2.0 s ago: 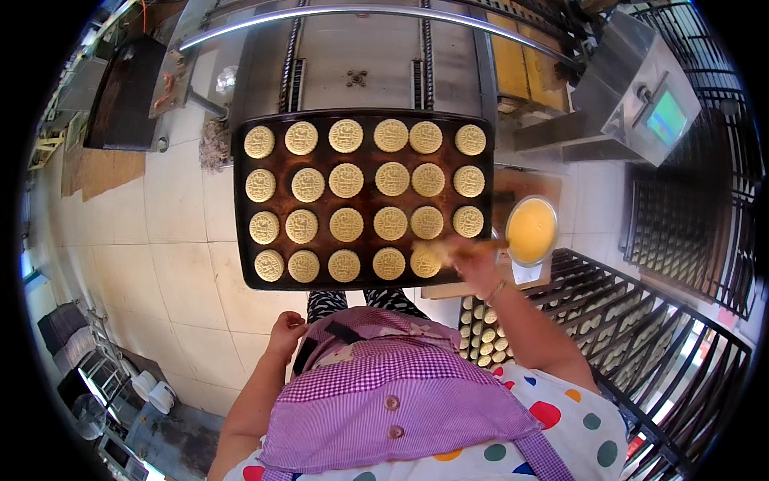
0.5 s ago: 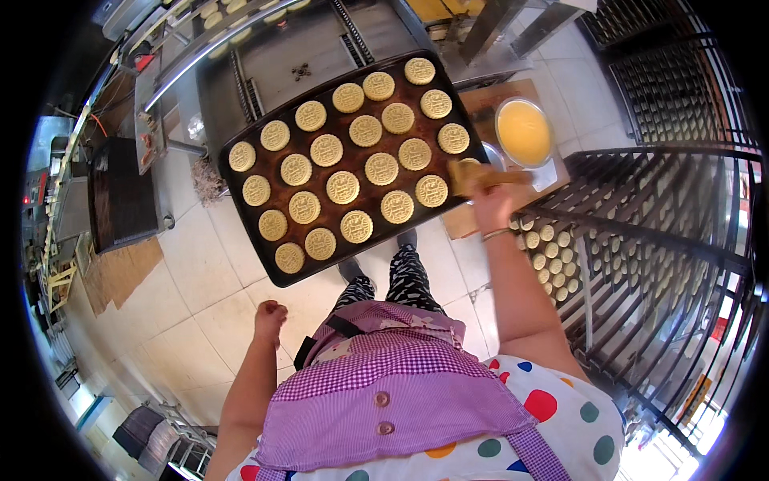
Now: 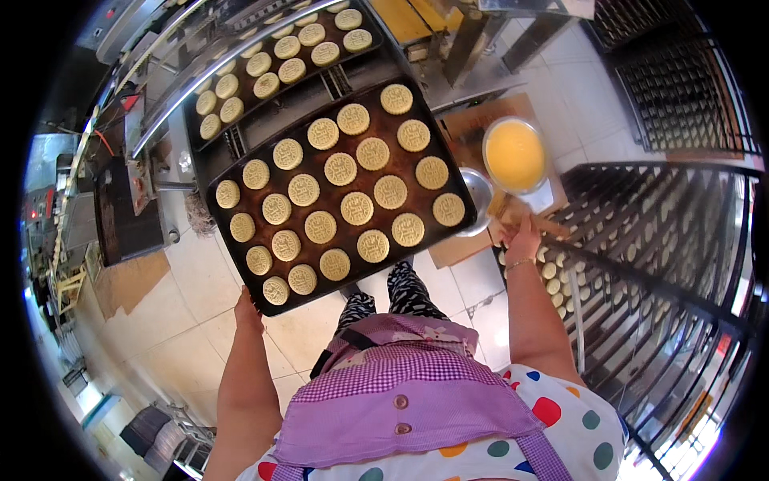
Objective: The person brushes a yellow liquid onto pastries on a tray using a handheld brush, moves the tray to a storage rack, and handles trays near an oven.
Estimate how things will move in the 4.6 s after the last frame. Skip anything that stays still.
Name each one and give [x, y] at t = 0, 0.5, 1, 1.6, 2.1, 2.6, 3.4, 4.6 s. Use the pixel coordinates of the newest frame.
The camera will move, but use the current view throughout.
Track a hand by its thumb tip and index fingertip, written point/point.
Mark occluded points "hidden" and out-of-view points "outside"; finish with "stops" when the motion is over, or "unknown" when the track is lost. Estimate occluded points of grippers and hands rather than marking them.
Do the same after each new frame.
wooden-handled pastry brush: [521, 216] [502, 219] [484, 222] stops
dark baking tray of round pastries: [340, 196] [333, 199] [344, 233] [452, 332] [499, 315] [536, 273] [553, 265] hidden
left hand: [244, 287]/[252, 288] [240, 284]/[253, 280] [242, 305]/[255, 296] [360, 338]/[370, 317] [460, 281]/[457, 266] [489, 248]/[486, 245] [384, 331]/[385, 320] [210, 343]/[217, 340]
right hand: [524, 213]/[520, 211] [490, 197]/[468, 206] [492, 244]/[480, 251] [499, 393]/[481, 388] [515, 382]/[499, 379] [524, 345]/[518, 336] [437, 344]/[436, 342] [255, 299]/[261, 296]

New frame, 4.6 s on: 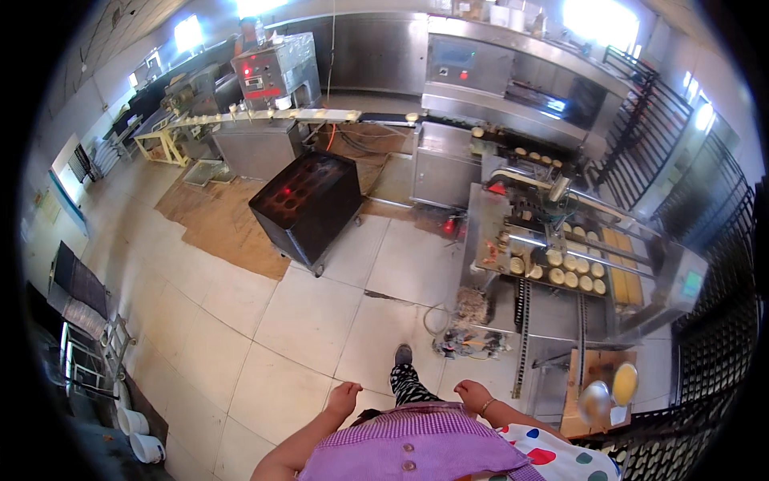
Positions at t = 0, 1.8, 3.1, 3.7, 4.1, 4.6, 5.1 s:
empty stained baking tray: [300, 190] [303, 211] [324, 110] [494, 69] [534, 79] [543, 80] [537, 72]
left hand: [358, 385]/[358, 388] [279, 272]/[277, 274] [281, 116]/[280, 111] [462, 93]/[470, 85] [505, 98]/[512, 92] [480, 106]/[484, 104] [402, 143]/[402, 143]
right hand: [457, 389]/[456, 391] [396, 226]/[402, 233] [395, 140]/[388, 142] [518, 115]/[540, 118] [556, 120]/[574, 126] [531, 94]/[546, 104] [470, 117]/[470, 119]

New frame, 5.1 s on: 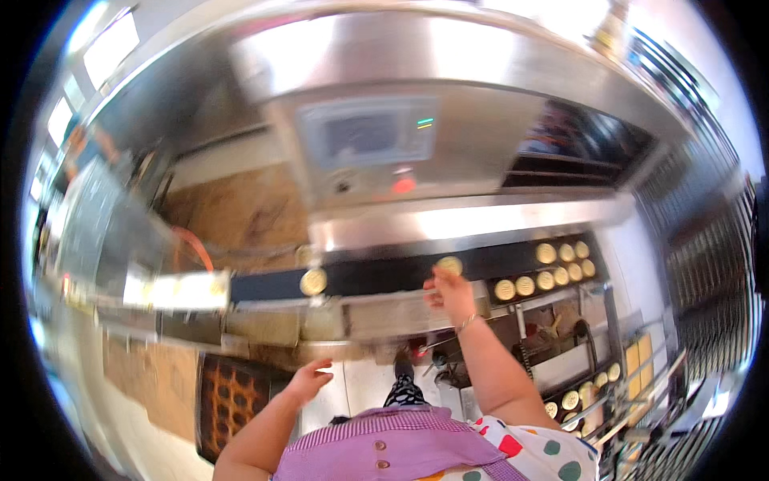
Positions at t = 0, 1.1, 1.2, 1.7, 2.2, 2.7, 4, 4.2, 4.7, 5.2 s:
empty stained baking tray: [238, 403] [246, 415] [237, 423] [185, 458] [317, 473] [603, 294] hidden hidden hidden hidden
small dough scrap: hidden hidden hidden hidden hidden hidden [322, 259] [322, 259] [289, 349] [272, 409]
left hand: [331, 378]/[329, 363] outside outside outside/[166, 474] outside/[224, 453] [518, 325]/[535, 263] [380, 377]/[381, 360] [356, 390]/[355, 375] [339, 424]/[335, 411] [303, 465]/[298, 456]
right hand: [440, 280]/[437, 273] [353, 469]/[352, 463] [354, 471]/[353, 464] [288, 436]/[287, 436] outside/[480, 470] [620, 355]/[647, 345] [445, 271]/[443, 273] [369, 302]/[370, 292] [390, 282]/[390, 271] [336, 376]/[337, 369]

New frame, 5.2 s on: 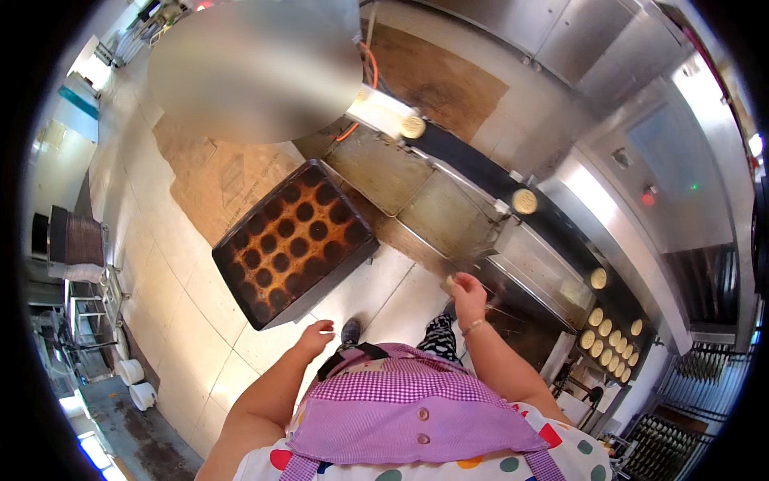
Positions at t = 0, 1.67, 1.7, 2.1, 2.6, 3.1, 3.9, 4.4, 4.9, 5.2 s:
empty stained baking tray: [290, 240] [317, 301] [329, 304] [601, 387] [717, 341] [723, 277] hidden hidden hidden hidden
empty stained baking tray: hidden hidden hidden [458, 379] hidden hidden [286, 244] [292, 247] [297, 247] [272, 248]
left hand: [333, 337]/[332, 324] [185, 375]/[193, 309] [189, 379]/[199, 312] [522, 417]/[569, 339] [690, 331]/[706, 298] [637, 278]/[642, 255] [277, 319]/[264, 312] [267, 328]/[261, 328] [258, 328]/[255, 327] [240, 325]/[232, 324]
right hand: [454, 280]/[458, 274] [416, 348]/[406, 332] [423, 363]/[418, 347] [573, 451]/[591, 457] [690, 385]/[696, 395] [722, 254]/[720, 269] [442, 335]/[440, 328] [415, 378]/[418, 372] [430, 399]/[435, 393] [428, 398]/[431, 393]

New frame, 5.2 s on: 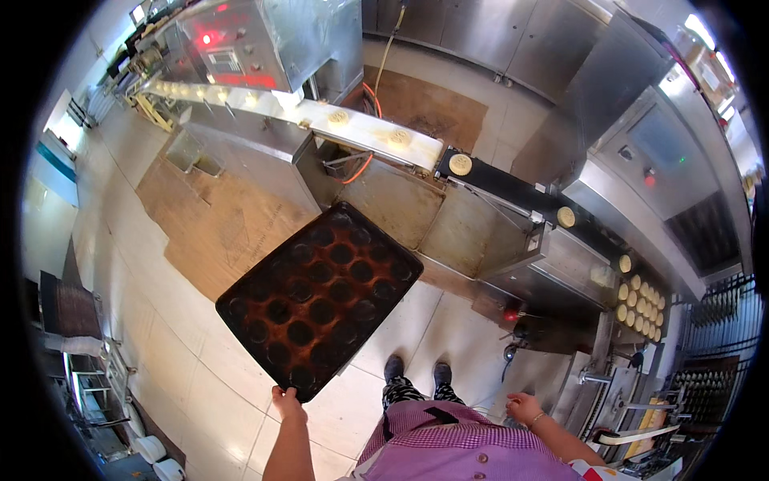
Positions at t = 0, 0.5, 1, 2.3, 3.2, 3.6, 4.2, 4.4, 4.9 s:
empty stained baking tray: [320, 298] [358, 292] [601, 368] [724, 227] [735, 247] hidden hidden hidden hidden
left hand: [295, 389]/[286, 389] [305, 372]/[270, 312] [415, 420]/[422, 342] [690, 243]/[688, 221] [589, 343]/[600, 319] [447, 425]/[452, 406] outside outside outside
right hand: [508, 404]/[507, 400] [465, 356]/[457, 351] [568, 378]/[566, 368] [712, 227]/[714, 245] [665, 327]/[660, 319] [546, 450]/[546, 439] outside outside outside

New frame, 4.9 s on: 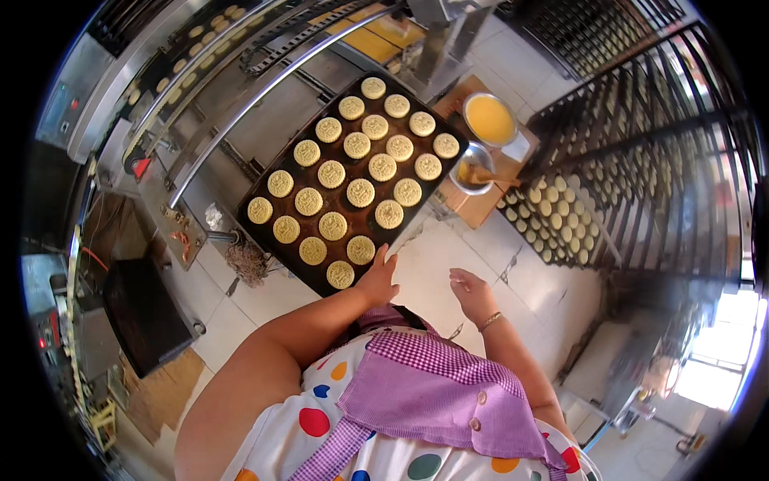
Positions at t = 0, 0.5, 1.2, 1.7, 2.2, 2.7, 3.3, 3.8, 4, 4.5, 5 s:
left hand: [397, 289]/[393, 258] [398, 287]/[394, 259] [390, 215]/[381, 201] [403, 224]/[390, 203] [386, 233]/[376, 220] [384, 228]/[385, 223] [385, 228]/[383, 221] [380, 235]/[375, 227] [388, 246]/[380, 231] stops
right hand: [454, 284]/[454, 272] [463, 228]/[459, 221] [504, 170]/[506, 162] [496, 180]/[500, 174] [496, 184]/[497, 179] [493, 183]/[494, 179] [490, 185]/[491, 180] stops

